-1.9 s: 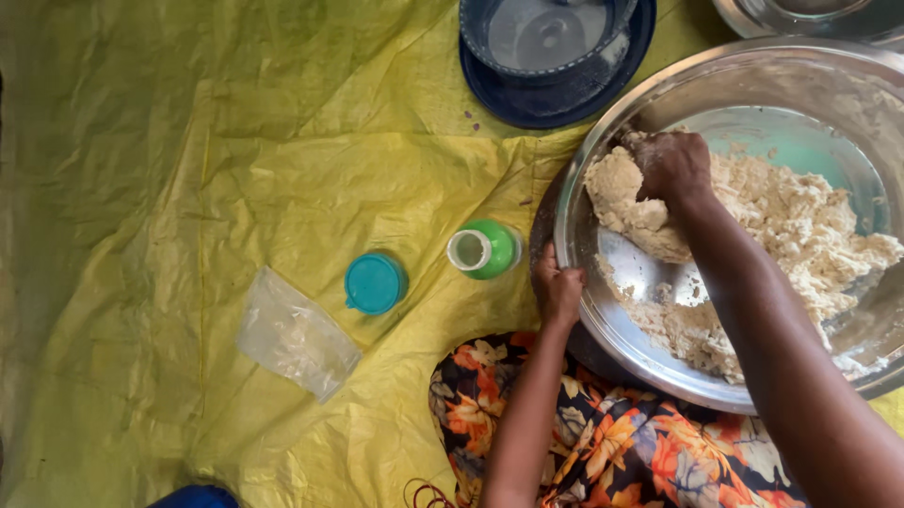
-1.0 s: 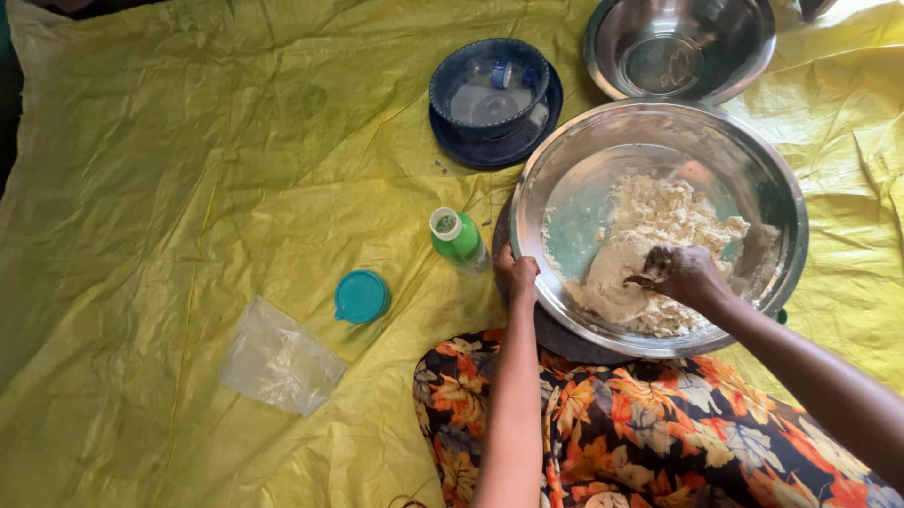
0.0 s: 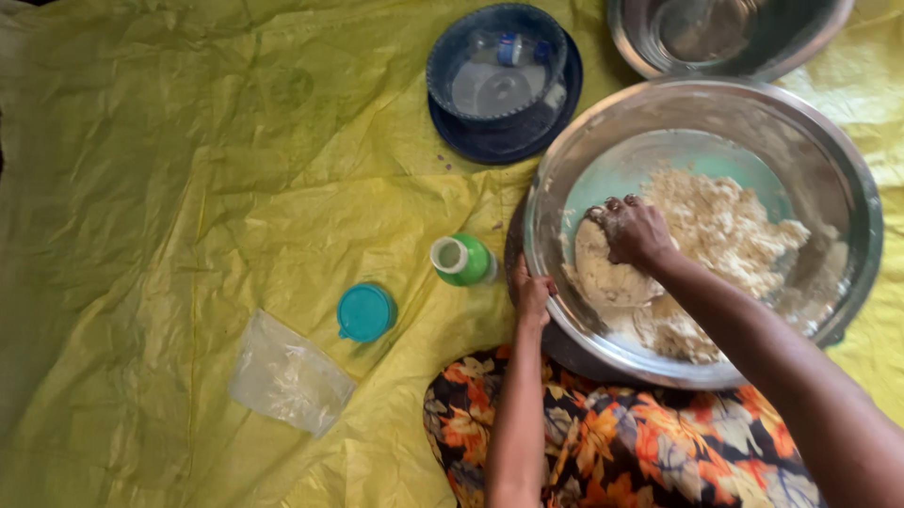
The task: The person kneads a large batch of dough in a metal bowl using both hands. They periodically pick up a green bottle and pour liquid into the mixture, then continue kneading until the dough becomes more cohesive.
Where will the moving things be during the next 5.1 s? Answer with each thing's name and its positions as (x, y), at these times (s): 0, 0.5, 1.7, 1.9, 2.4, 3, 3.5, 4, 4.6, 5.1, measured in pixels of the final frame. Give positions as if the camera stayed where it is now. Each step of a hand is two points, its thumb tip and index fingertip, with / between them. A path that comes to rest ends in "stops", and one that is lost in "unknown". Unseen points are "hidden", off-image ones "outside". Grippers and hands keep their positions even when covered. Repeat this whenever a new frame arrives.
large steel mixing bowl: (702, 233) (713, 239) (690, 215) (697, 208) (692, 214) (708, 206) (679, 212) (689, 210) (687, 204) (690, 214)
pale dough: (682, 257) (692, 251) (689, 254) (685, 241) (679, 227) (690, 236) (677, 247) (677, 240) (674, 229) (673, 231)
left hand: (548, 278)/(543, 250) (552, 275)/(552, 258) (559, 283)/(531, 253) (563, 283)/(537, 250) (558, 285)/(530, 259) (557, 264)/(542, 237) (542, 258)/(511, 232) (561, 255)/(525, 237) (555, 254)/(528, 244) (554, 261)/(525, 249)
right hand: (611, 244)/(589, 215) (613, 201)/(603, 186) (607, 289)/(573, 257) (595, 259)/(569, 240) (592, 185)/(585, 164) (621, 262)/(602, 231) (660, 294)/(694, 240) (617, 271)/(597, 208) (594, 163)/(593, 163) (591, 221)/(597, 186)

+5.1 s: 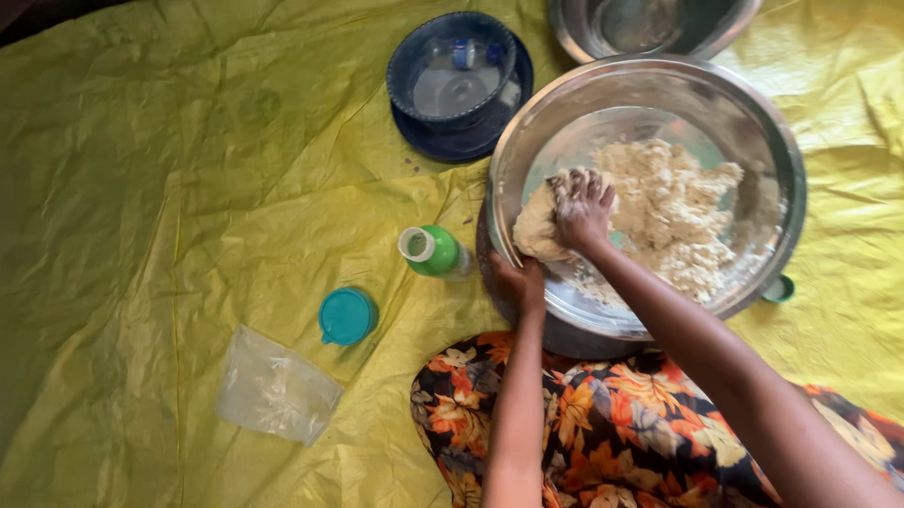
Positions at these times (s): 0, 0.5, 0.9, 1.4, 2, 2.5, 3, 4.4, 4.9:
large steel mixing bowl: (646, 198) (642, 208) (642, 197) (638, 196) (640, 203) (646, 218) (644, 204) (622, 207) (631, 202)
pale dough: (633, 216) (637, 243) (634, 227) (614, 203) (615, 201) (623, 226) (615, 223) (600, 226) (604, 221)
left hand: (525, 254)/(496, 245) (525, 255)/(490, 246) (526, 252)/(492, 242) (527, 274)/(496, 272) (524, 261)/(486, 253) (518, 249)/(487, 235) (517, 239)/(486, 228) (517, 250)/(475, 243) (468, 249)/(409, 276)
right hand: (556, 213)/(559, 180) (595, 275)/(601, 218) (535, 243)/(523, 210) (540, 172)/(533, 168) (531, 158)/(570, 134) (636, 188)/(636, 142) (656, 304)/(652, 220) (608, 195)/(602, 164) (619, 195)/(638, 165)

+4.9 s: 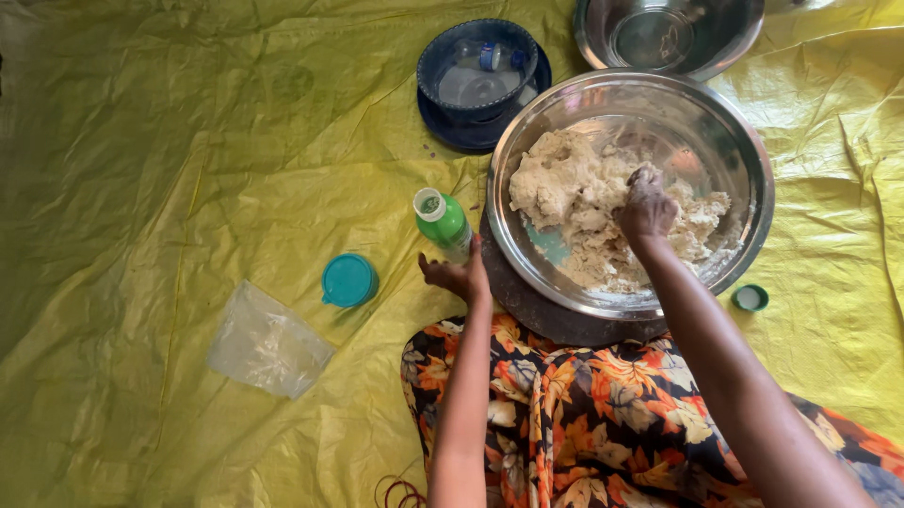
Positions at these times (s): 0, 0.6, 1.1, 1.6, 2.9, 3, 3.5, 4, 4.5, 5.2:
green and white bottle: (446, 226) (455, 215) (538, 207) (570, 220) (563, 214) (563, 214) (561, 212) (563, 212) (527, 197) (429, 214)
left hand: (477, 237)/(417, 256) (490, 219)/(433, 203) (552, 224)/(554, 173) (573, 209)/(609, 186) (577, 205)/(607, 186) (580, 206)/(606, 186) (571, 206)/(608, 186) (570, 205)/(604, 183) (547, 208)/(522, 166) (462, 218)/(402, 208)
right hand: (621, 209)/(641, 183) (624, 196)/(624, 203) (663, 224)/(656, 201) (679, 197)/(660, 191) (659, 207)/(641, 199) (657, 207)/(641, 199) (657, 209)/(640, 202) (658, 211)/(640, 203) (615, 263)/(630, 274) (694, 231)/(667, 226)

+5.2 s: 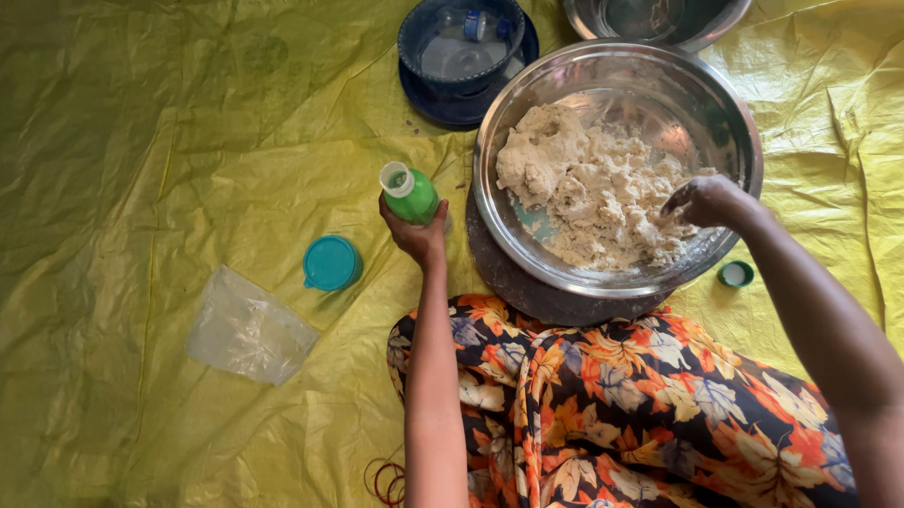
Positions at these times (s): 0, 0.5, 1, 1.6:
left hand: (446, 203)/(383, 193) (505, 228)/(479, 235) (498, 215)/(479, 219) (494, 214)/(481, 214)
right hand: (685, 213)/(658, 208) (632, 222)/(650, 180) (588, 270)/(574, 244) (587, 286)/(572, 277)

